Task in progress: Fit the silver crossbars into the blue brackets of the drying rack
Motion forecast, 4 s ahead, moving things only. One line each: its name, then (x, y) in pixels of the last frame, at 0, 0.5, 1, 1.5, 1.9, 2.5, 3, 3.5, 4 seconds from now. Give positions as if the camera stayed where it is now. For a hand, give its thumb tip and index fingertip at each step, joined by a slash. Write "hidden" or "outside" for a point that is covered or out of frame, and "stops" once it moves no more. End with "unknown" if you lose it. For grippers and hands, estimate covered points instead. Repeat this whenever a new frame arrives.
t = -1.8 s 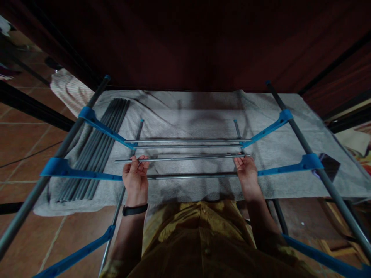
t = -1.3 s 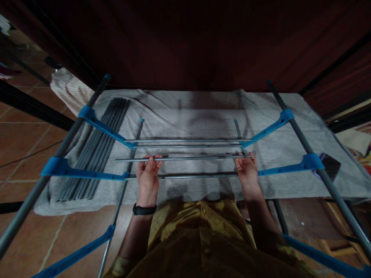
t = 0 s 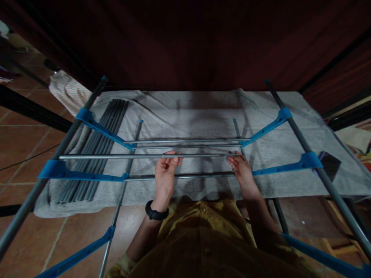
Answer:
silver metal crossbar: (159, 156) (145, 157) (143, 156) (140, 154) (137, 151) (132, 143) (115, 101) (196, 105) (204, 138)
left hand: (178, 158)/(174, 155) (180, 159)/(176, 155) (181, 159)/(176, 156) (185, 160)/(179, 155) (187, 162)/(183, 157) (186, 164)/(183, 158) (158, 161)/(160, 160) (140, 167)/(145, 164) (144, 167)/(149, 161)
right hand: (234, 157)/(236, 154) (223, 159)/(223, 156) (219, 162)/(218, 156) (211, 165)/(208, 162) (204, 167)/(200, 165) (197, 171)/(192, 167) (216, 161)/(211, 157) (225, 158)/(222, 153) (229, 156)/(229, 151)

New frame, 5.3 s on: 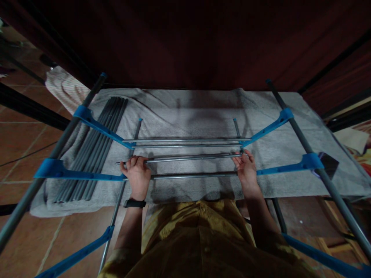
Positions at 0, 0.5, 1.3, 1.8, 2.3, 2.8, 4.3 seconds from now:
silver metal crossbar: (185, 158) (183, 158) (183, 157) (185, 159) (177, 159) (172, 161) (169, 164)
left hand: (145, 166)/(149, 161) (139, 161)/(132, 155) (147, 157)/(143, 156) (168, 159)/(167, 160) (178, 161)/(175, 158) (179, 162)/(176, 160) (185, 163)/(179, 161)

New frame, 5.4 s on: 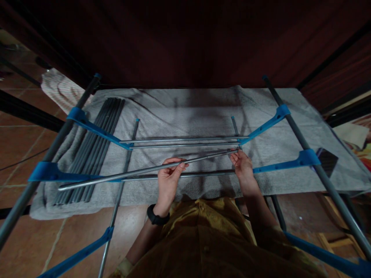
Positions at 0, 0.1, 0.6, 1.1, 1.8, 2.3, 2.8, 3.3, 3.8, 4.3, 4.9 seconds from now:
silver metal crossbar: (165, 166) (165, 166) (165, 166) (165, 166) (162, 168) (161, 168) (161, 166) (162, 166) (162, 168) (159, 171) (159, 171)
left hand: (185, 164)/(180, 161) (185, 164)/(180, 161) (186, 164)/(181, 161) (187, 164)/(182, 161) (188, 164)/(182, 161) (188, 163)/(183, 162) (188, 162)/(182, 161) (188, 161)/(182, 161) (189, 164)/(184, 160) (190, 164)/(187, 162) (188, 163)/(184, 163)
right hand: (238, 150)/(240, 153) (238, 150)/(240, 152) (239, 149)/(239, 153) (238, 148)/(239, 153) (234, 150)/(235, 150) (231, 153)/(234, 152) (230, 153)/(233, 153) (229, 154)/(232, 153) (230, 151)/(233, 153) stops

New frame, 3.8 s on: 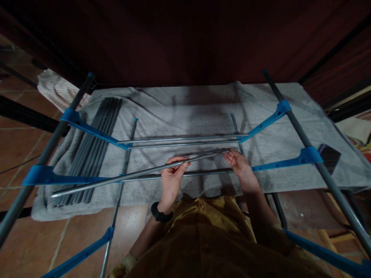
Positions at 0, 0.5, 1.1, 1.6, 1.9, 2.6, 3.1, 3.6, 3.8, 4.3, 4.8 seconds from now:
silver metal crossbar: (160, 168) (158, 171) (157, 171) (158, 169) (157, 170) (159, 163) (161, 162) (161, 163) (162, 163) (167, 158) (169, 157)
left hand: (187, 164)/(183, 160) (188, 164)/(185, 161) (186, 163)/(182, 163) (186, 164)/(182, 162) (182, 164)/(179, 160) (171, 161)/(168, 157) (170, 160)/(168, 161) (170, 159)/(168, 161) (167, 160)/(167, 161) (135, 162)/(144, 157) (127, 161)/(137, 160)

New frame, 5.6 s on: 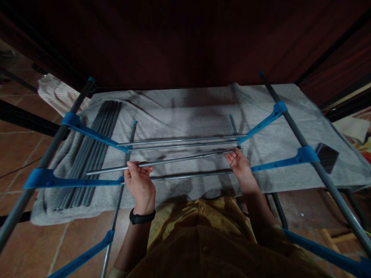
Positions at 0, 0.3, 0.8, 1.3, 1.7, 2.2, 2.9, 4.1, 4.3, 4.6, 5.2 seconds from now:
left hand: (129, 162)/(137, 166) (124, 164)/(135, 162) (119, 167)/(129, 165) (119, 165)/(130, 171) (121, 166)/(130, 168) (125, 165)/(132, 168) (127, 161)/(135, 166) (160, 162)/(155, 163) (160, 162)/(155, 162) (159, 163)/(155, 163) (158, 161)/(153, 167)
right hand: (235, 149)/(235, 150) (237, 147)/(236, 150) (241, 147)/(237, 150) (239, 147)/(237, 149) (237, 148)/(239, 151) (235, 149)/(238, 152) (243, 147)/(237, 150) (236, 147)/(235, 151) (235, 148)/(235, 151) (236, 146)/(234, 148) (241, 136)/(239, 141)

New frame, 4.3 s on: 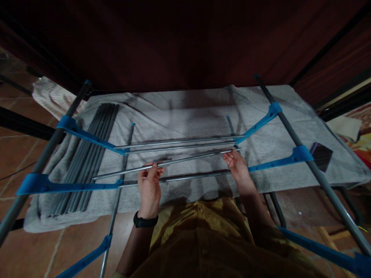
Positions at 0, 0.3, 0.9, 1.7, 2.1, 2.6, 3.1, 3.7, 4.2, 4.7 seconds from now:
silver metal crossbar: (175, 161) (172, 161) (172, 157) (175, 153) (175, 153) (175, 152) (174, 153) (169, 144) (169, 136) (173, 133)
left hand: (157, 164)/(152, 165) (157, 165)/(152, 165) (155, 163)/(151, 169) (159, 161)/(156, 165) (160, 160)/(157, 164) (159, 160)/(157, 162) (159, 160)/(156, 161) (152, 147)/(150, 150) (149, 135)/(149, 140) (152, 132)/(152, 138)
right hand: (232, 149)/(232, 152) (233, 147)/(232, 149) (238, 136)/(236, 142) (242, 129)/(239, 132) stops

